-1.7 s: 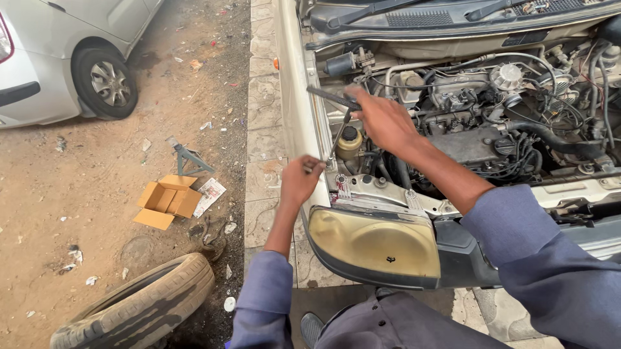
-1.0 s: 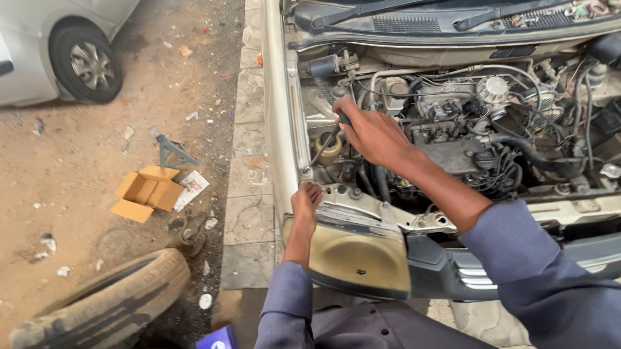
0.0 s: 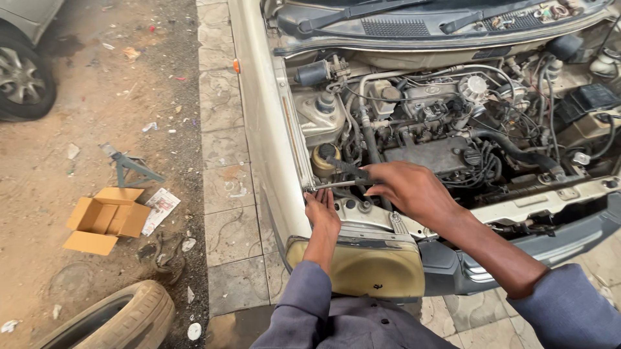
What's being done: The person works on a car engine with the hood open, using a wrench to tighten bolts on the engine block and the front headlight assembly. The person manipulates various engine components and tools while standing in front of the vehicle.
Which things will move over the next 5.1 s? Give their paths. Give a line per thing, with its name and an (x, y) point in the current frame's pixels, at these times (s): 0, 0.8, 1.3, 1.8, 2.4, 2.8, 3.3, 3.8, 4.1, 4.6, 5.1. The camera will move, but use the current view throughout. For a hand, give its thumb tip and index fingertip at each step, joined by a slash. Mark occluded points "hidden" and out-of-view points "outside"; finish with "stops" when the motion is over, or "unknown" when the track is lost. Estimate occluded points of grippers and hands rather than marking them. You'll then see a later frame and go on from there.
T-handle socket wrench with black grip: (351, 181) (355, 186) (352, 181) (357, 189) (389, 211) (416, 232) (421, 240) (419, 239) (417, 237) stops
left hand: (302, 191)/(316, 185) (306, 193)/(316, 183) (304, 193)/(316, 184) (302, 194)/(315, 183) (301, 192)/(316, 186) (296, 184)/(311, 183) (292, 185)/(305, 180) (301, 193)/(313, 191) stops
right hand: (368, 195)/(370, 172) (369, 195)/(373, 176) (373, 204)/(367, 174) (404, 203)/(366, 194) (439, 226)/(416, 216) (460, 251)/(445, 235) (463, 260)/(447, 243) (463, 257)/(449, 239) (463, 254)/(447, 238) (459, 254)/(443, 238) (457, 253)/(441, 236)

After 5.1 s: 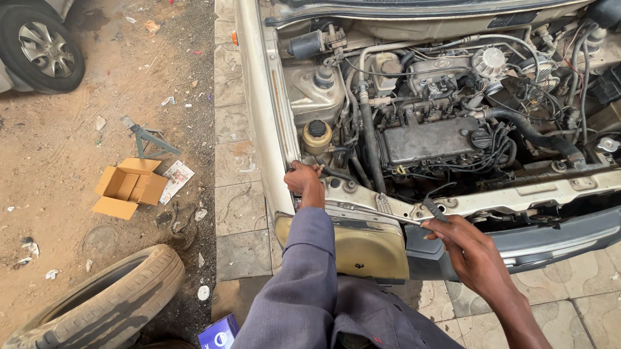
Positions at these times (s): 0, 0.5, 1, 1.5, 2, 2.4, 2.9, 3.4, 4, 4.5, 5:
T-handle socket wrench with black grip: (398, 219) (396, 218) (397, 217) (399, 212) (401, 212) (404, 213) (380, 173) (342, 152) (324, 149) (312, 135) hidden
left hand: (293, 162)/(309, 166) (294, 160)/(302, 168) (298, 166)/(298, 168) (295, 177)/(294, 174) (294, 179)/(293, 178) (270, 179)/(276, 181) (272, 191)/(282, 196) (249, 205)/(261, 208) (255, 180)/(267, 179) (362, 90)/(372, 81) (353, 110)/(362, 121)
right hand: (443, 238)/(425, 220) (437, 236)/(422, 219) (438, 231)/(423, 215) (438, 222)/(425, 209) (440, 221)/(428, 208) (443, 223)/(432, 211) (406, 173)/(392, 141) (371, 145)/(340, 116) (343, 125)/(310, 133) (315, 133)/(299, 112) (300, 160)/(282, 153)

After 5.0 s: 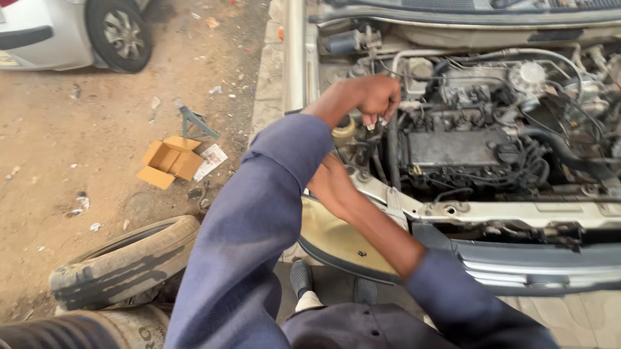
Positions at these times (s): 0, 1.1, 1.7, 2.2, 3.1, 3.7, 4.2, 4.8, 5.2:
T-handle socket wrench with black grip: hidden (345, 133) (350, 133) (332, 125) (346, 119) (338, 114) (344, 115) (339, 122) (332, 129)
left hand: (378, 108)/(385, 119) (411, 115)/(414, 125) (377, 72)/(381, 72) (344, 64)/(350, 76) (328, 66)/(318, 84) (314, 113)/(301, 131) (336, 126)/(326, 144) (324, 155)/(313, 126) (319, 158)/(352, 96)
right hand: (319, 144)/(304, 137) (331, 132)/(305, 144) (349, 133)/(345, 163) (319, 141)/(323, 157) (380, 131)/(363, 123) (365, 76)/(353, 79) (370, 79)/(343, 52) (328, 120)/(341, 95) (327, 125)/(332, 104)

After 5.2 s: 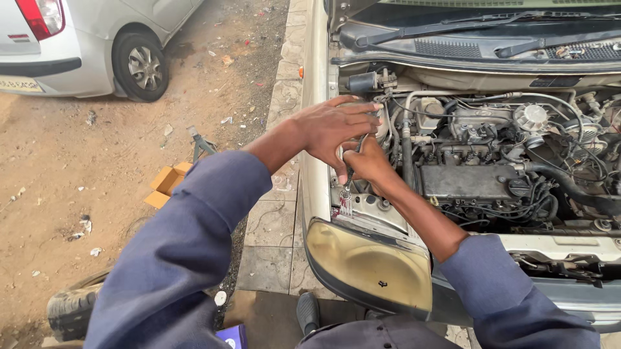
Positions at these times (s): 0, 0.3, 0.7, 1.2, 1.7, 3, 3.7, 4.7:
T-handle socket wrench with black grip: (353, 160) (358, 163) (356, 158) (361, 165) (368, 164) (372, 153) (370, 158) hidden
left hand: (343, 186)/(374, 129) (367, 194)/(364, 136) (353, 176)/(350, 136) (372, 162)/(353, 140) (366, 156)/(342, 168) (406, 160)/(400, 155) (433, 120)/(423, 128) (418, 154)/(415, 148)
right hand: (348, 155)/(352, 136) (356, 169)/(353, 153) (361, 171)/(381, 165) (375, 175)/(381, 165) (375, 170)/(367, 156) (328, 126)/(328, 132) (303, 154)/(311, 163) (311, 158)/(310, 154)

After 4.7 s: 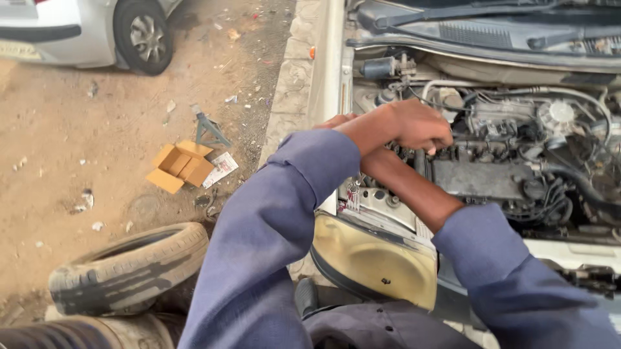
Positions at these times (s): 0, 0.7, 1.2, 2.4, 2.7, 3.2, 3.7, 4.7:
T-handle socket wrench with black grip: hidden (376, 153) (380, 154) (387, 154) (384, 157) (369, 164) (374, 158) (383, 146)
left hand: (432, 150)/(429, 144) (415, 119)/(382, 116) (382, 105)/(360, 121) (408, 188)/(393, 195) (447, 186)/(444, 194) (404, 261)/(426, 256) (430, 171)/(434, 174) (406, 118)/(406, 119)
right hand: (320, 148)/(318, 143) (327, 207)/(345, 203) (386, 200)/(362, 191) (355, 82)/(354, 88) (310, 121)/(314, 119) (306, 160)/(297, 146) (325, 137)/(332, 134) (338, 192)/(320, 185)

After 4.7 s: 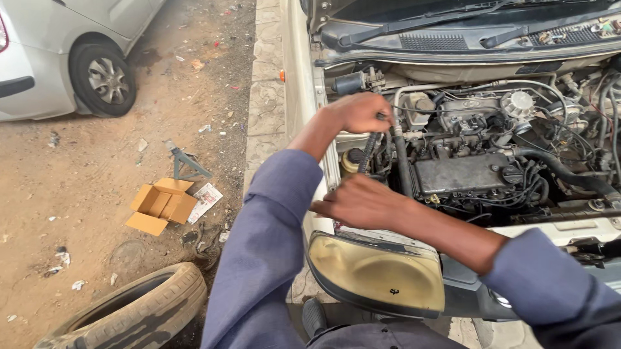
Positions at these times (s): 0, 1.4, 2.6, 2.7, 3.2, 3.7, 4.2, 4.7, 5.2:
T-handle socket wrench with black grip: (368, 157) (377, 155) (379, 157) (380, 155) (370, 170) (368, 168) (367, 165) (373, 155) (373, 147)
left hand: (385, 126)/(385, 127) (406, 182)/(395, 203) (452, 213)/(466, 201) (404, 292)/(435, 289) (396, 153)/(400, 141) (381, 141)/(379, 131) (367, 138)/(352, 136) (389, 188)/(362, 179) (415, 121)/(413, 126)
right hand: (333, 210)/(314, 206) (341, 110)/(324, 100) (324, 207)/(308, 210) (326, 206)/(309, 210) (333, 219)/(311, 219) (339, 221)/(316, 219) (405, 150)/(392, 141) (366, 111)/(348, 115) (311, 156)/(296, 162)

